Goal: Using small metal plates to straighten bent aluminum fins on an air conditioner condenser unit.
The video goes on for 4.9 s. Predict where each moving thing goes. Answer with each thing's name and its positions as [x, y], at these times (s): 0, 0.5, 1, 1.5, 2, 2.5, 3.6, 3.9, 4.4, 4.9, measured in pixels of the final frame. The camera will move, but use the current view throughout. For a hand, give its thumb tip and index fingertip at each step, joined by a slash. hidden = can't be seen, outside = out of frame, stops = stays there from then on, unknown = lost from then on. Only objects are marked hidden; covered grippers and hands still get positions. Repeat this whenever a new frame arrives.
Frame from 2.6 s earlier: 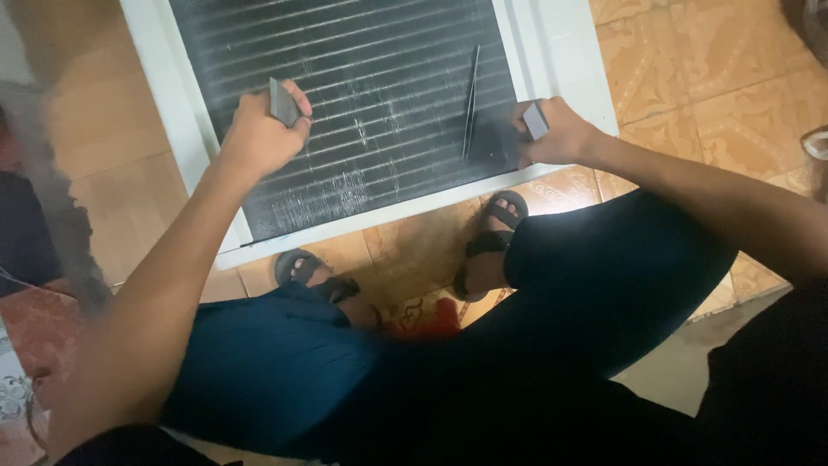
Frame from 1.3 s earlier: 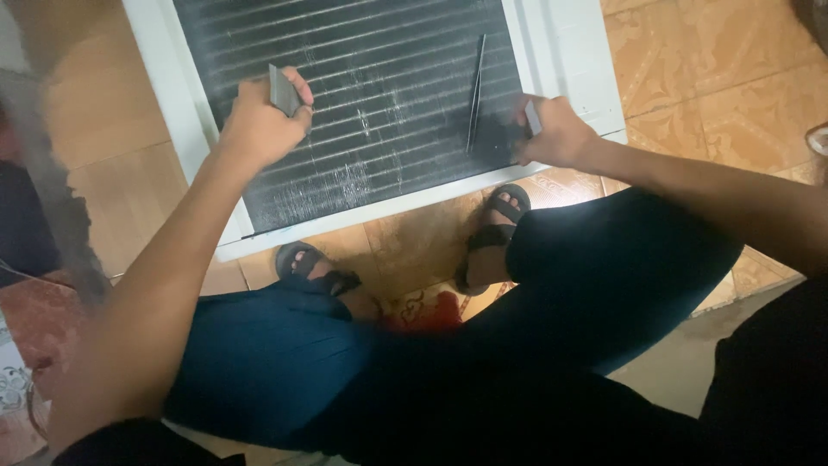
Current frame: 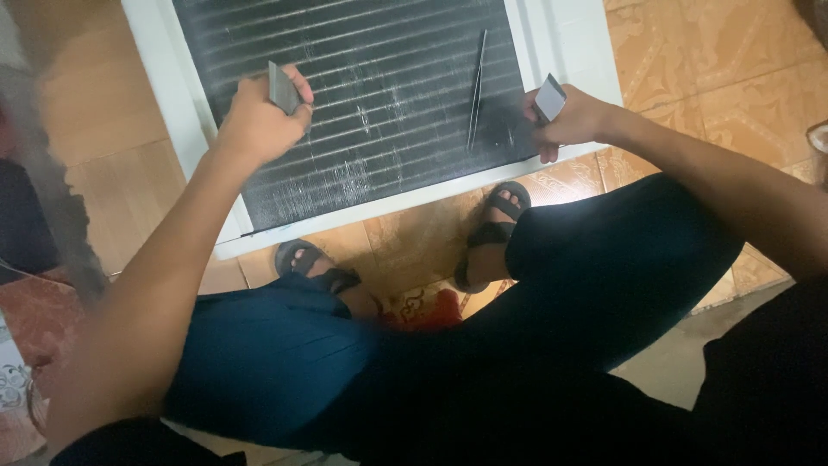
grey metal plate with white patch: [547, 104] [539, 94] [536, 101] [524, 106] [520, 105] stops
right hand: [543, 134]/[537, 128] [538, 132]/[534, 124] [526, 138]/[523, 123] [515, 140]/[515, 133] [513, 135]/[514, 131] [514, 135]/[510, 133] [511, 129]/[513, 128] [515, 130]/[516, 129] [514, 137]/[509, 127] [516, 140]/[508, 126]

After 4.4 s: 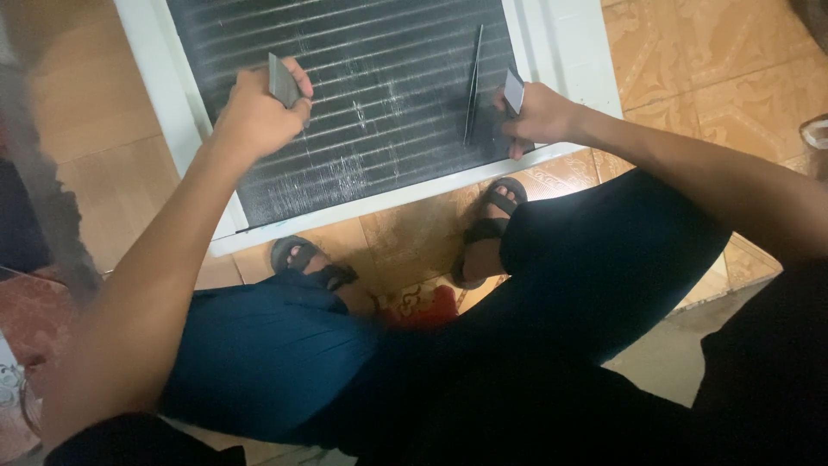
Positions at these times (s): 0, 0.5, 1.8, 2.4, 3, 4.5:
dark grey metal plate: [283, 82] [282, 80] [356, 147] [353, 149] [337, 132] [330, 117]
grey metal plate with white patch: [511, 98] [512, 99] [421, 157] [411, 145] [419, 137] [405, 122]
left hand: [297, 104]/[306, 95] [297, 104]/[304, 97] [379, 185]/[371, 158] [381, 177]/[371, 153] [366, 154]/[356, 134] [355, 144]/[350, 121]
right hand: [510, 130]/[505, 120] [513, 132]/[504, 118] [409, 190]/[412, 164] [406, 178]/[396, 156] [403, 157]/[407, 142] [392, 150]/[394, 131]

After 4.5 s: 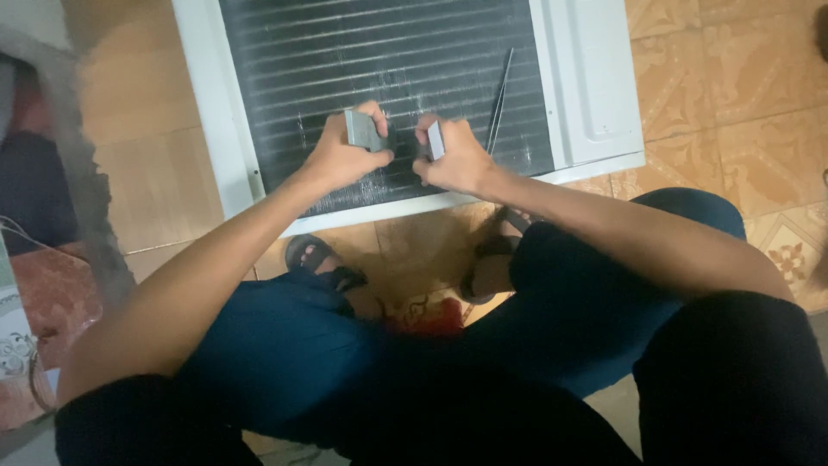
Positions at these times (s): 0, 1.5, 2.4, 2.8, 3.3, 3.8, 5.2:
dark grey metal plate: [365, 132] [320, 117] [257, 121] [261, 120] [260, 119] [261, 118] [260, 113]
grey metal plate with white patch: [433, 142] [373, 130] [337, 122] [337, 118] [335, 111] [336, 116] [326, 134]
left hand: [385, 158]/[384, 137] [331, 133]/[329, 118] [277, 157]/[271, 137] [281, 150]/[279, 136] stops
right hand: [418, 167]/[423, 150] [363, 150]/[361, 134] [324, 139]/[323, 118] [324, 137]/[323, 114] [324, 129]/[324, 108] [320, 126]/[322, 107] [317, 151]/[310, 138]

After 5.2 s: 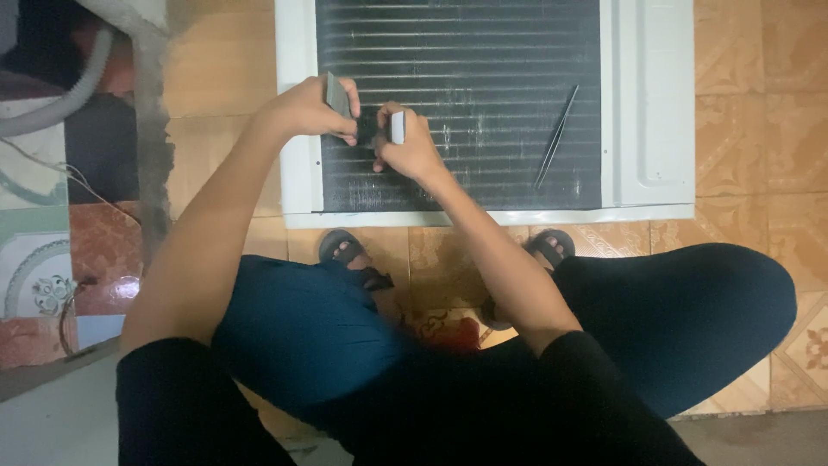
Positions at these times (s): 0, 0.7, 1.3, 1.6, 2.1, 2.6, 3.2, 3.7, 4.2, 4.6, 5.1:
dark grey metal plate: [339, 100] [356, 98] [361, 104] stops
grey metal plate with white patch: [395, 129] [420, 97] [418, 120] [421, 132] [411, 135] [423, 131] [424, 133] [416, 128] [404, 119] [405, 127] [392, 137]
left hand: [350, 132]/[352, 118] [367, 123]/[373, 114] [373, 138]/[375, 127] [371, 143]/[374, 129] [372, 146]/[374, 130] [372, 140]/[373, 126] stops
right hand: [383, 144]/[380, 131] [412, 110]/[401, 96] [411, 130]/[400, 124] [410, 142]/[399, 135] [405, 149]/[395, 152] [409, 143]/[400, 138] [411, 143]/[399, 136] [408, 140]/[397, 139] [399, 136]/[390, 141] [401, 141]/[393, 140] [394, 151]/[386, 159]

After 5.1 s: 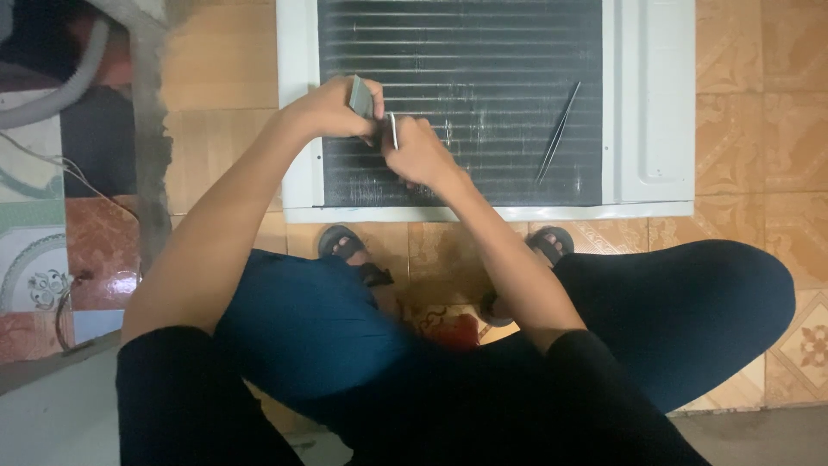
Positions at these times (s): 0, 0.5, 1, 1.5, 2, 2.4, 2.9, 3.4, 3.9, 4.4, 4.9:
dark grey metal plate: [362, 101] [364, 99] [367, 91] [374, 99] [376, 100] [375, 98] [374, 93] [377, 91] [376, 83] stops
grey metal plate with white patch: [392, 132] [426, 123] [472, 93] [456, 102] [449, 105] [454, 101] [470, 88] [461, 84] [448, 85] [442, 79] [438, 80]
left hand: [373, 134]/[378, 120] [372, 132]/[377, 118] [380, 109]/[386, 99] [391, 123]/[392, 111] [394, 128]/[397, 112] [393, 127]/[396, 111] [390, 118]/[396, 107] [392, 111]/[398, 101] [388, 102]/[395, 98] stops
right hand: [394, 146]/[386, 154] [413, 137]/[404, 131] [453, 96]/[450, 83] [438, 109]/[431, 101] [431, 113]/[424, 105] [435, 105]/[427, 96] [452, 92]/[444, 83] [442, 90]/[435, 80] [430, 91]/[421, 86] stops

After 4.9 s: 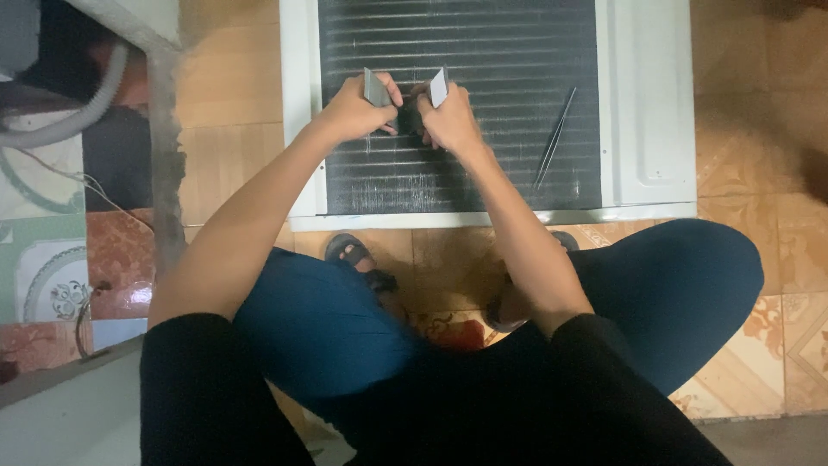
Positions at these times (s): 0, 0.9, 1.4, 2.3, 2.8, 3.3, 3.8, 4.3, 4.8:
grey metal plate with white patch: [435, 92] [448, 81] [435, 92] [437, 92] [418, 87] [416, 95] [421, 121] [487, 50] [504, 29]
left hand: [389, 112]/[397, 107] [389, 113]/[397, 107] [391, 113]/[398, 106] [391, 114]/[397, 107] [388, 113]/[396, 105] [377, 106]/[385, 97] [375, 103]/[381, 94] stops
right hand: [425, 102]/[413, 97] [435, 88]/[424, 85] [424, 91]/[416, 85] [425, 93]/[417, 83] [415, 95]/[408, 88] [415, 114]/[410, 125] [422, 133]/[409, 133] [475, 58]/[468, 51] [494, 35]/[492, 46]

